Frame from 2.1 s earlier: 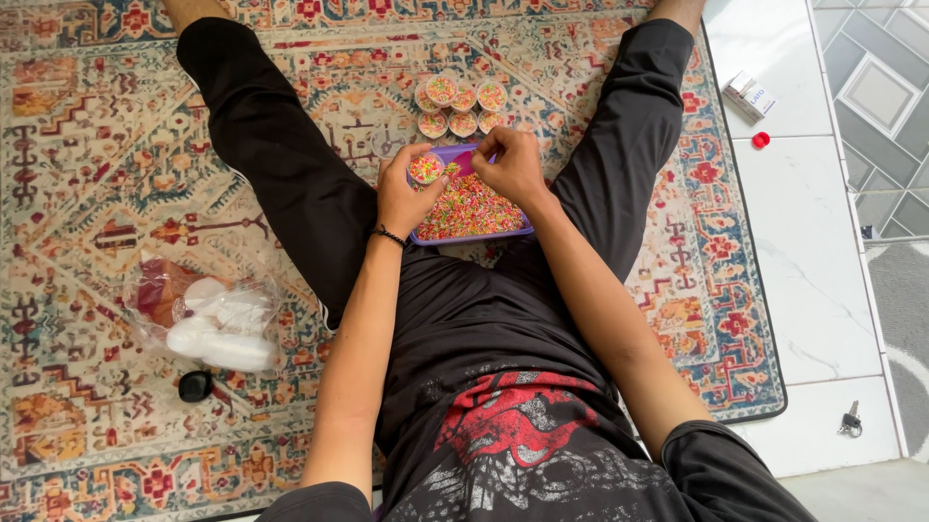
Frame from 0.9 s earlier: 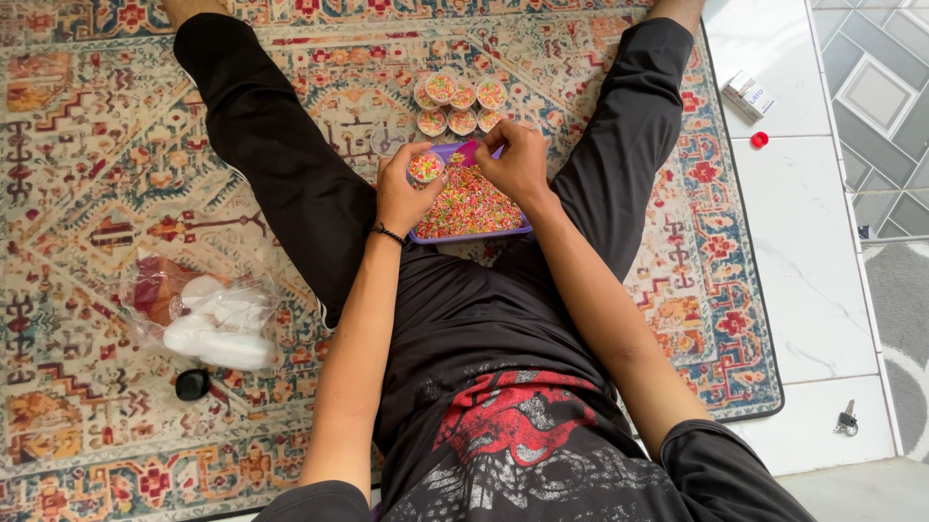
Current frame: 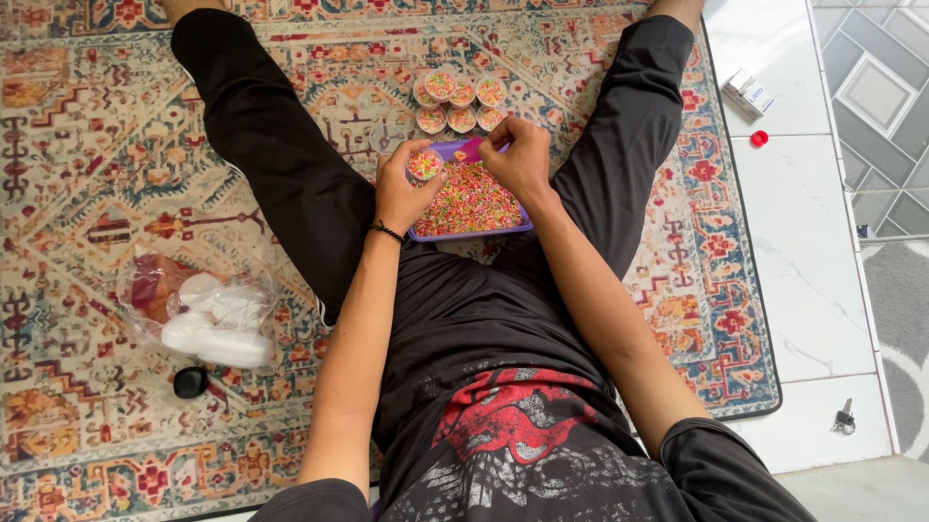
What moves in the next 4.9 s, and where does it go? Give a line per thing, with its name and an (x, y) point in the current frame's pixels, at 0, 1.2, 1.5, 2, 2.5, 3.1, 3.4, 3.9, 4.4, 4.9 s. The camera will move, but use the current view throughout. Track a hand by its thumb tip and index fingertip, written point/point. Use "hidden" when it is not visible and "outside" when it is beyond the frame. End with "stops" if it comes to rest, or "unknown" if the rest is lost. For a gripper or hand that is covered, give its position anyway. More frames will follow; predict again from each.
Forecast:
small magenta plastic spoon: (469, 151) (462, 138) (457, 164) (451, 191) (454, 171) (457, 160) (460, 155) (464, 150) (464, 136) (463, 148)
right hand: (486, 142)/(489, 143) (478, 134)/(483, 136) (463, 157)/(467, 156) (452, 182)/(457, 178) (462, 164)/(463, 160) (466, 154)/(470, 152) (470, 147)/(475, 142) (480, 141)/(483, 137) (482, 131)/(489, 128) (473, 139)/(476, 139)

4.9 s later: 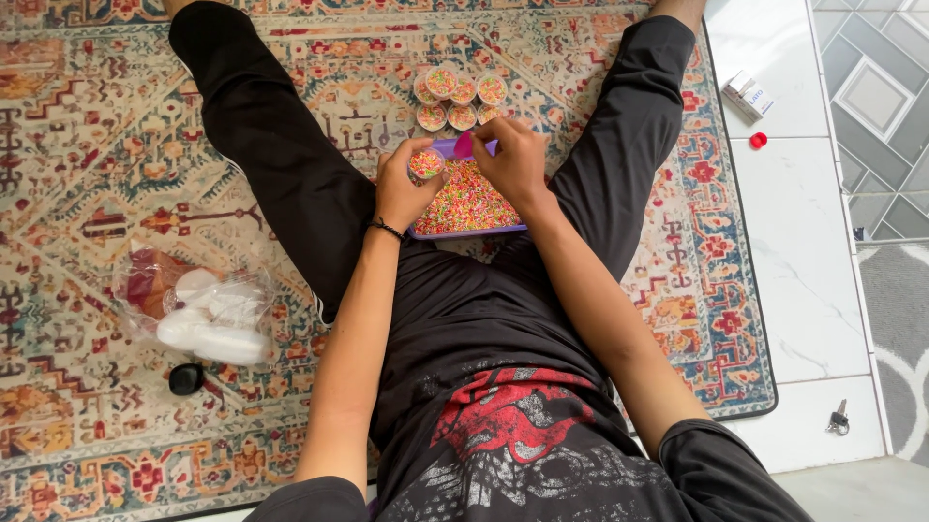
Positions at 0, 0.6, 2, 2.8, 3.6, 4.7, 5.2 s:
small magenta plastic spoon: (464, 145) (459, 169) (463, 154) (464, 154) (467, 152) (465, 146) (460, 162)
right hand: (474, 136)/(478, 136) (463, 162)/(465, 157) (475, 144)/(480, 141) (478, 142)/(482, 140) (479, 143)/(485, 141) (477, 137)/(482, 137) (464, 152)/(467, 147)

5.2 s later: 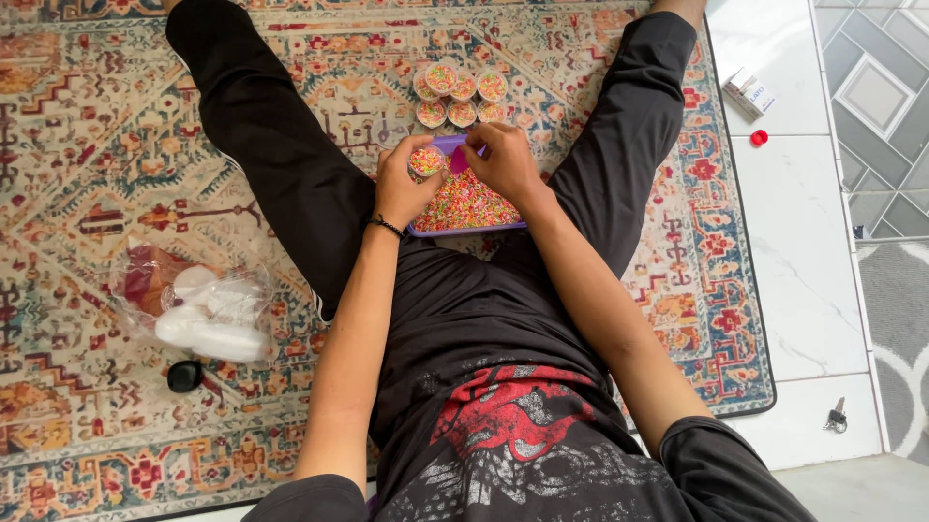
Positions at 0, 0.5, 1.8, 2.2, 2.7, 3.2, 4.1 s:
small magenta plastic spoon: (460, 158) (455, 183) (464, 149) (466, 144) (466, 141) (458, 137) (458, 151)
right hand: (464, 149)/(467, 143) (458, 178)/(457, 173) (473, 133)/(479, 141) (478, 130)/(482, 139) (480, 127)/(485, 138) (472, 121)/(477, 132) (465, 138)/(473, 145)

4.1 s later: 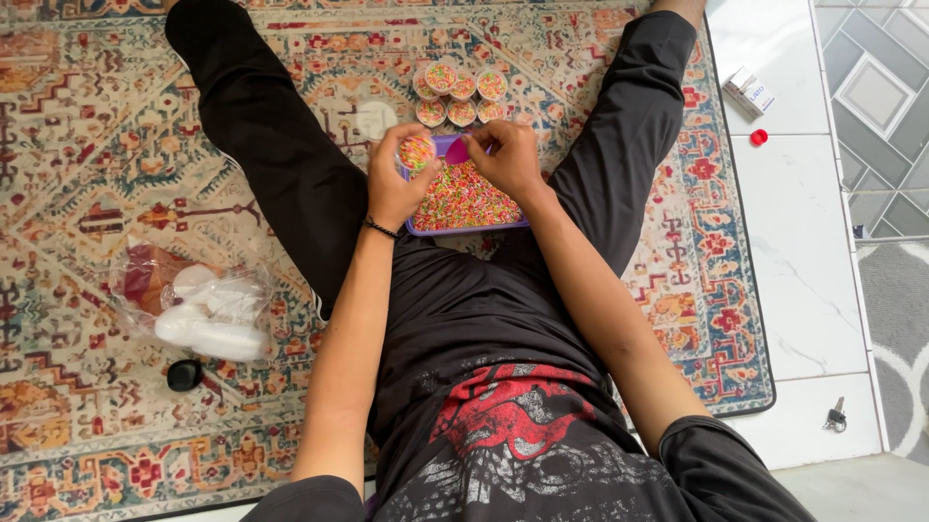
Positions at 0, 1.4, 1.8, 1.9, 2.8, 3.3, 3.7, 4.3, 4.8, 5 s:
small magenta plastic spoon: (459, 151) (457, 152) (464, 139) (464, 131) (463, 139) (461, 142) (456, 172) (458, 155) (453, 139) (461, 132)
left hand: (437, 163)/(422, 128) (435, 161)/(414, 125) (440, 172)/(424, 134) (441, 174)/(425, 136) (451, 178)/(437, 137) (448, 180)/(434, 138) (447, 174)/(431, 134) stops
right hand: (466, 138)/(474, 145) (465, 137)/(470, 145) (479, 125)/(481, 135) (482, 120)/(482, 131) (475, 125)/(480, 135) (474, 128)/(477, 137) (459, 158)/(463, 159) (466, 141)/(470, 147) (467, 123)/(470, 131) (478, 120)/(480, 127)

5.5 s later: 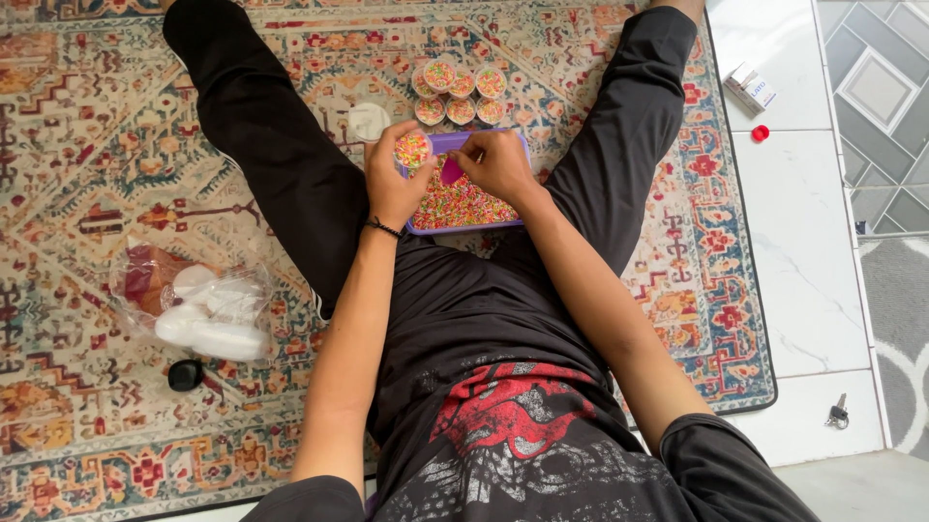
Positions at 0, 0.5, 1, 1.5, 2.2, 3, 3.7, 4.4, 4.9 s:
small magenta plastic spoon: (451, 170) (455, 161) (461, 146) (463, 134) (455, 146) (455, 147) (458, 143) (454, 173) (454, 175)
left hand: (433, 161)/(416, 123) (436, 164)/(416, 126) (436, 166)/(417, 127) (437, 166)/(420, 129) (439, 162)/(421, 121) (440, 165)/(421, 124) (438, 162)/(419, 122) (448, 168)/(435, 126) (445, 162)/(431, 126)
right hand: (454, 156)/(459, 158) (455, 150)/(460, 154) (472, 131)/(476, 138) (478, 119)/(481, 129) (464, 130)/(470, 136) (463, 132)/(469, 139) (464, 133)/(470, 137) (458, 129)/(462, 137) (457, 137)/(460, 132)

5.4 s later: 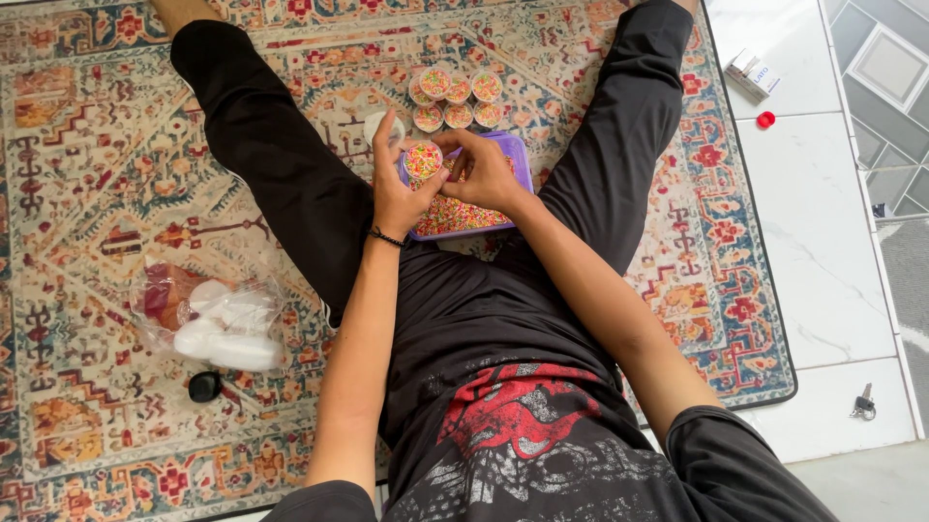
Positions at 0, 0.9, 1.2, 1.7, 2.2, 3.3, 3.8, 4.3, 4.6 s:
small clear plastic cup with hinged lid: (422, 160) (427, 155) (427, 155) (436, 150) (439, 151) (439, 156) (427, 164) (440, 179) (442, 183)
left hand: (449, 170)/(391, 107) (459, 167)/(397, 104) (458, 163)/(400, 104) (417, 157)/(373, 115) (446, 169)/(418, 125) (451, 173)/(437, 160) (403, 146)/(428, 151) (431, 158)/(441, 167) (433, 156)/(441, 170)
right hand: (439, 181)/(432, 142) (437, 174)/(431, 140) (434, 175)/(429, 140) (438, 173)/(439, 134) (438, 173)/(440, 135) (449, 138)/(443, 137) (434, 147)/(427, 143) (444, 144)/(436, 188) (444, 148)/(452, 191)

